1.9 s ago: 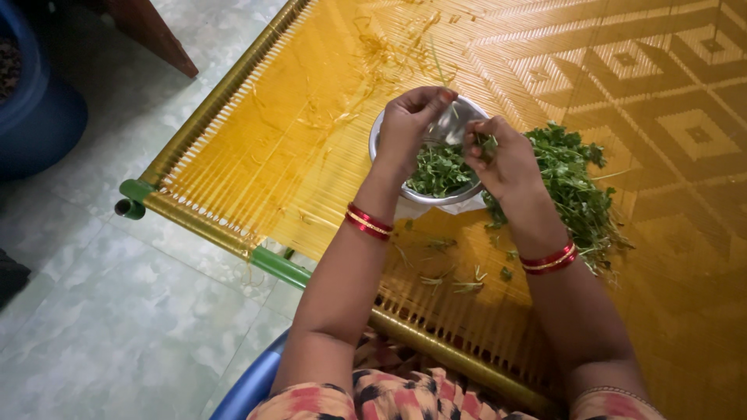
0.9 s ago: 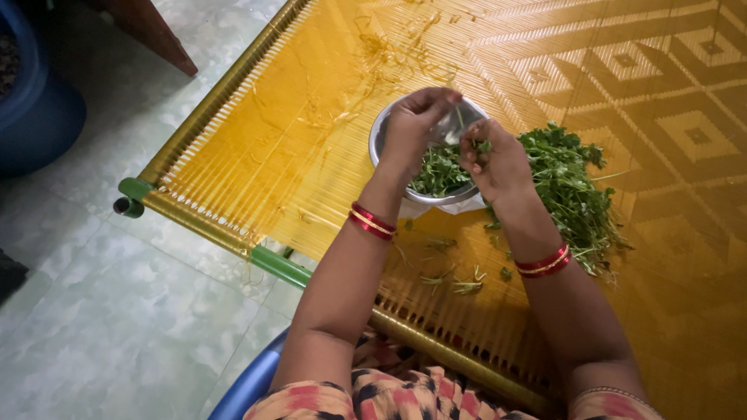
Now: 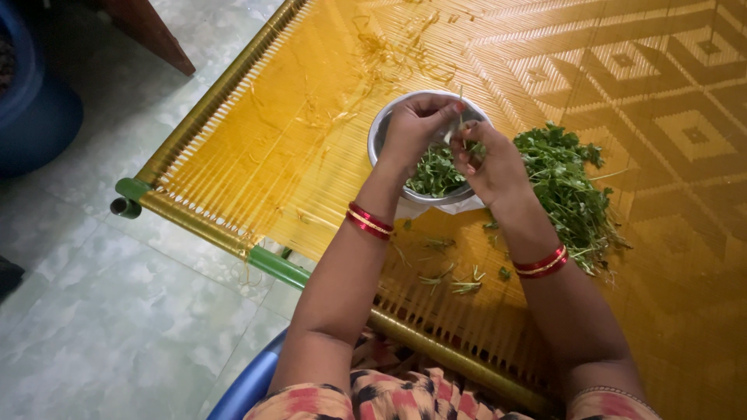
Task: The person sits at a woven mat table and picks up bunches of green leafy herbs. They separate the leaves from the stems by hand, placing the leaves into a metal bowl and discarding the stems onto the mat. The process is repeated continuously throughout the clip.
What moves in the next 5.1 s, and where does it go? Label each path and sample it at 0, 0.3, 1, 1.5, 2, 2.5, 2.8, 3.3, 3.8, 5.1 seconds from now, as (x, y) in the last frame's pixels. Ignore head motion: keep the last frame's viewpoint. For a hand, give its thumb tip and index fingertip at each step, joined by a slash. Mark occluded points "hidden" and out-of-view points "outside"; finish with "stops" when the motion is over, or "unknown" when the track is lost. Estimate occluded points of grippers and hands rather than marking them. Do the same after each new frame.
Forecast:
green coriander sprig: (468, 138) (473, 135) (470, 135) (469, 138) (469, 143) (472, 141) (472, 152) (471, 150) (464, 139) hidden
left hand: (456, 106)/(460, 106) (458, 106)/(460, 102) (453, 103)/(458, 103) (456, 115)/(462, 113) (457, 116)/(460, 114) (455, 115)/(460, 113) (417, 91)/(423, 91) (459, 125)/(463, 122) (459, 124)/(464, 121) (490, 150)/(485, 150)
right hand: (471, 129)/(469, 130) (477, 125)/(473, 129) (477, 120)/(468, 122) (471, 126)/(460, 124) (471, 130)/(469, 134) (475, 131)/(474, 133) (469, 134)/(465, 138) (473, 130)/(467, 132) (465, 132)/(458, 136) (569, 168)/(559, 160)

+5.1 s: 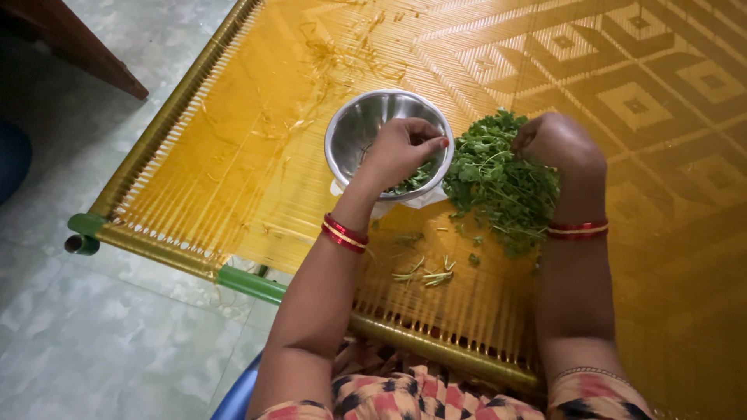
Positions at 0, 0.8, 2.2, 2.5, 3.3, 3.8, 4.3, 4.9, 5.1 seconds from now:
green coriander sprig: (507, 153) (450, 141) (402, 121) (396, 122) (412, 123) (418, 127) (422, 138) (423, 129) (416, 125)
left hand: (445, 142)/(441, 142) (446, 142)/(437, 136) (379, 84)/(383, 88) (377, 82)/(381, 89) (404, 100)/(404, 102) (410, 107)/(410, 107) (391, 94)/(396, 97) (411, 108)/(414, 104) (399, 99)/(407, 98)
right hand: (524, 151)/(514, 144) (443, 117)/(434, 115) (415, 134)/(411, 129) (422, 130)/(414, 126) (428, 126)/(421, 132) (430, 121)/(421, 125) (425, 128)/(423, 132) (426, 125)/(423, 131) (430, 123)/(427, 128)

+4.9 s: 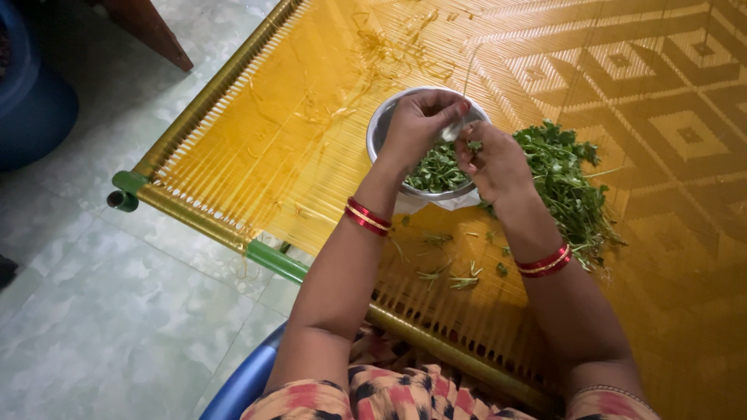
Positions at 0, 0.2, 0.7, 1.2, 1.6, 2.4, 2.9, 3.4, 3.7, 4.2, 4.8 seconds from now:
left hand: (462, 108)/(465, 104) (451, 98)/(458, 98) (465, 112)/(469, 107) (448, 95)/(456, 90) (465, 113)/(471, 107) (469, 113)/(475, 112) (466, 114)/(469, 112) (466, 118)/(471, 112) (467, 119)/(470, 114) (464, 115)/(467, 114) (442, 215)/(440, 220)

